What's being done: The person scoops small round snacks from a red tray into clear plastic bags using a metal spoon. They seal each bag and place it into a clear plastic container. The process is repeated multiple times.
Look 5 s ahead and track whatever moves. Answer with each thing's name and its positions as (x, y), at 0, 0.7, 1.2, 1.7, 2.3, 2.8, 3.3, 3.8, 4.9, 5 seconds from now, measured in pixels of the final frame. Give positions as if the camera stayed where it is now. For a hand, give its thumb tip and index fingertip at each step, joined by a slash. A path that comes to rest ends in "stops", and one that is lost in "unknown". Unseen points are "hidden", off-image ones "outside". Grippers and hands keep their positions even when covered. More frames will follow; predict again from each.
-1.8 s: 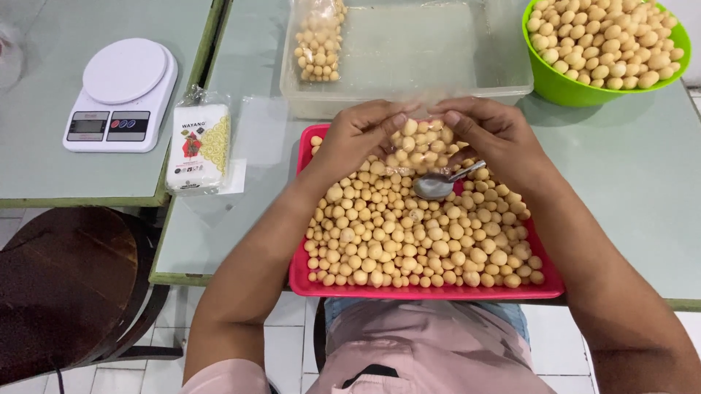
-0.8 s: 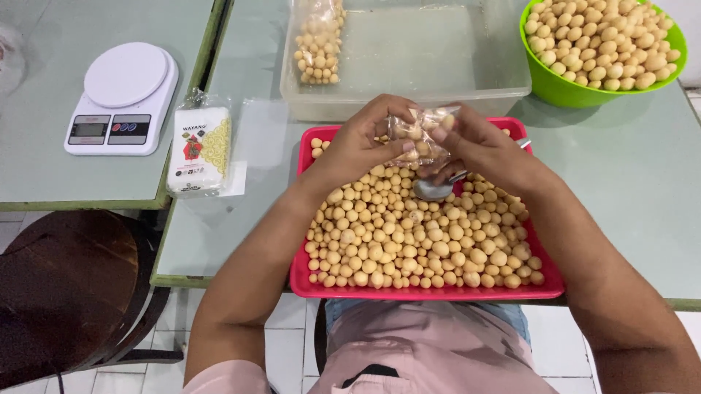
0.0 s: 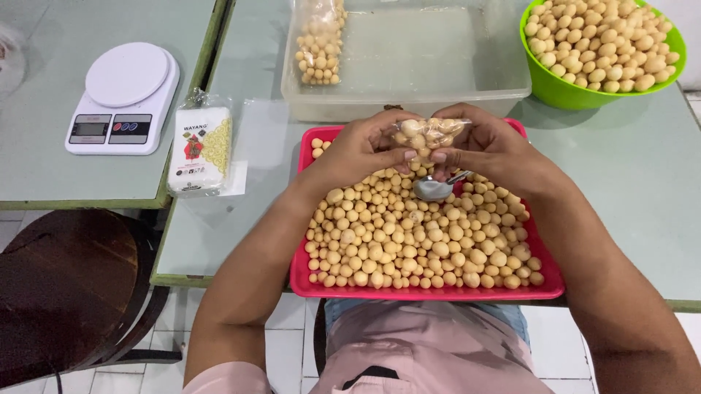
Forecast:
clear plastic bag filled with round snacks: (426, 138) (417, 141) (419, 140) (429, 128) (438, 107) (338, 51) (313, 62) (316, 62) (312, 59) (311, 59)
small clear plastic bag: hidden hidden hidden hidden hidden (215, 129) (173, 135) (337, 147) hidden hidden
left hand: (413, 153)/(425, 117) (408, 159)/(414, 119) (409, 156)/(415, 126) (406, 136)/(404, 103) (398, 128)/(401, 119) (411, 166)/(407, 158) (402, 156)/(382, 161) stops
right hand: (439, 159)/(426, 122) (447, 126)/(431, 115) (446, 123)/(443, 109) (451, 113)/(451, 109) (463, 84)/(464, 87) (351, 30)/(354, 34) (315, 55)/(322, 55) (325, 50)/(326, 58) (303, 87)/(308, 96) (302, 86)/(305, 95)

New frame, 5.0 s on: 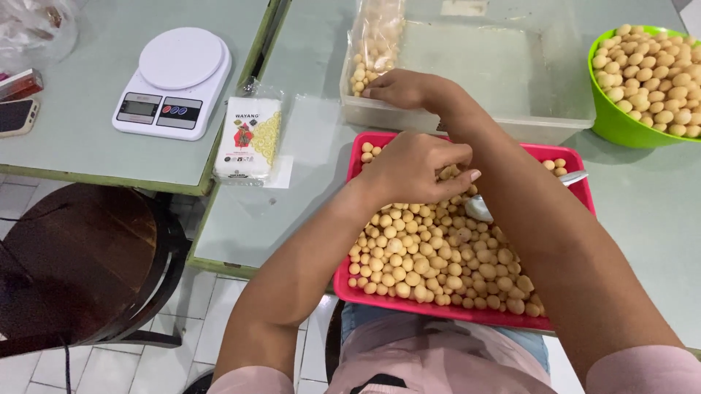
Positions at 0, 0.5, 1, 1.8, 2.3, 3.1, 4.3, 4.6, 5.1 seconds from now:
small clear plastic bag: hidden hidden hidden hidden hidden (508, 176) (508, 207) (486, 205) (498, 192)
left hand: (473, 173)/(449, 176) (473, 173)/(445, 175) (474, 172)/(456, 173) (334, 105)/(318, 82) (322, 91)/(315, 83) (522, 151)/(525, 151) (500, 201)/(505, 198) (502, 187)/(495, 192) (506, 166)/(465, 181)
right hand: (366, 92)/(363, 100) (364, 92)/(360, 97) (385, 77)/(379, 85) (549, 176)/(525, 168) (555, 166)/(537, 160) (521, 193)/(504, 190) (528, 181)/(519, 199) (516, 208)/(510, 209) (531, 181)/(520, 193)

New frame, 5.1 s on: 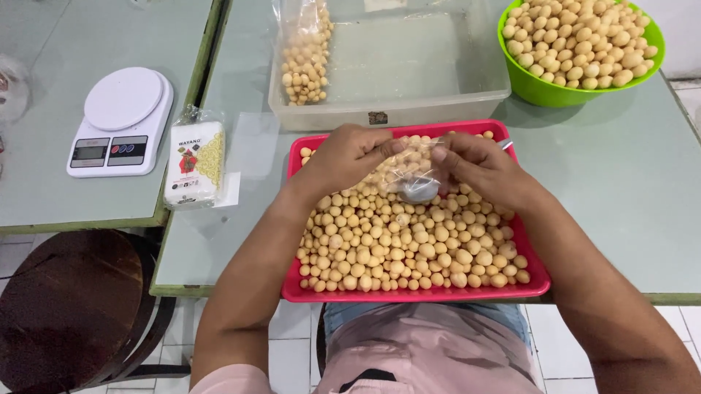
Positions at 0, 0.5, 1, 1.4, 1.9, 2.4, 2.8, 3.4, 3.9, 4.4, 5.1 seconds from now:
small clear plastic bag: (407, 170) (410, 160) (417, 153) (403, 146) (401, 150) (412, 125) (417, 127) (393, 142) (401, 144) (402, 147) (398, 138)
left hand: (404, 144)/(375, 165) (408, 143)/(384, 159) (406, 164)/(406, 140) (386, 136)/(388, 132) (386, 124)/(385, 98) (379, 120)/(381, 128) (384, 129)/(391, 135) (379, 118)/(384, 129) (387, 132)/(384, 134) (379, 123)/(384, 141) (398, 138)/(381, 78)
right hand: (436, 154)/(432, 167) (438, 146)/(438, 147) (434, 158)/(421, 147) (448, 135)/(443, 130) (441, 144)/(414, 137) (448, 137)/(421, 123) (443, 148)/(417, 126) (441, 157)/(414, 147) (439, 156)/(410, 143) (438, 155)/(410, 131) (440, 158)/(415, 125)

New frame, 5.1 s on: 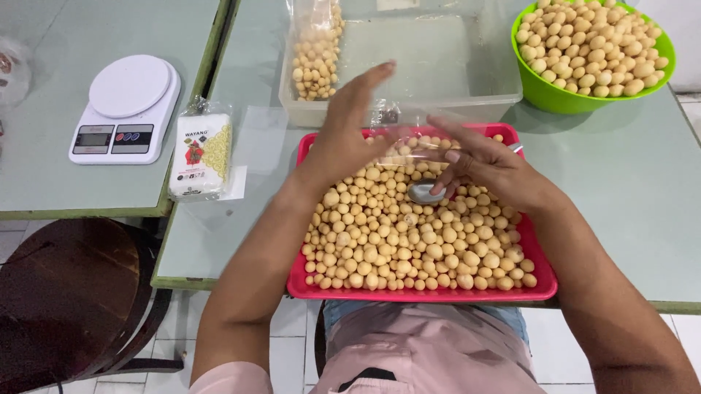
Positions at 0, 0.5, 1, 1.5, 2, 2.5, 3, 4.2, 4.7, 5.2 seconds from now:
small clear plastic bag: (411, 137) (421, 151) (412, 136) (402, 125) (399, 124) (398, 121) (399, 118) stops
metal spoon: (432, 190) (432, 190) (432, 190) (452, 178) (445, 178) (442, 157) (495, 118) (451, 144) (459, 138) (462, 138)
left hand: (411, 137)/(397, 76) (426, 173)/(433, 123) (414, 155)/(418, 116) (409, 138)/(403, 112) (405, 136)/(397, 107) stops
right hand: (453, 159)/(428, 125) (457, 178)/(420, 142) (514, 129)/(499, 115) (464, 180)/(456, 168) (461, 172)/(452, 171) (474, 169)/(468, 154) (547, 85)/(548, 87) (497, 112)/(493, 122) (512, 103)/(506, 114) (513, 105)/(507, 117)

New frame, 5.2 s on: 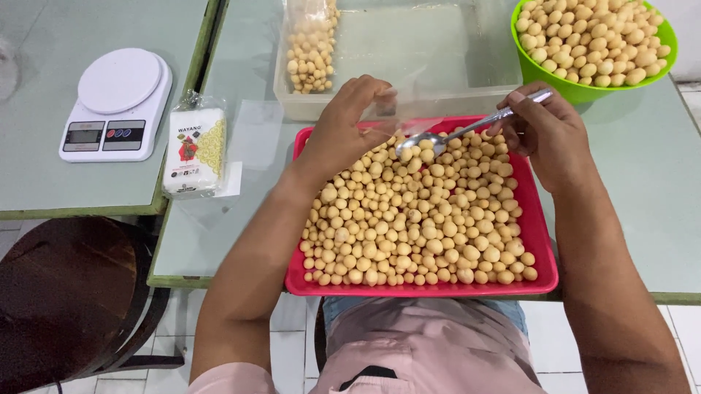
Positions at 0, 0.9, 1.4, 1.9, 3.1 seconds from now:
small clear plastic bag: (399, 107) (395, 128) (395, 122) (382, 102) (382, 99)
metal spoon: (462, 131) (533, 97) (516, 78) (461, 125) (448, 135)
left hand: (400, 126)/(394, 97) (405, 140)/(403, 117) (410, 147)/(409, 125) (398, 122)/(390, 107) (398, 118)/(389, 104)
right hand: (514, 97)/(508, 109) (614, 56)/(613, 68) (605, 60)/(608, 68) (495, 98)/(492, 110) (490, 103)/(490, 117)

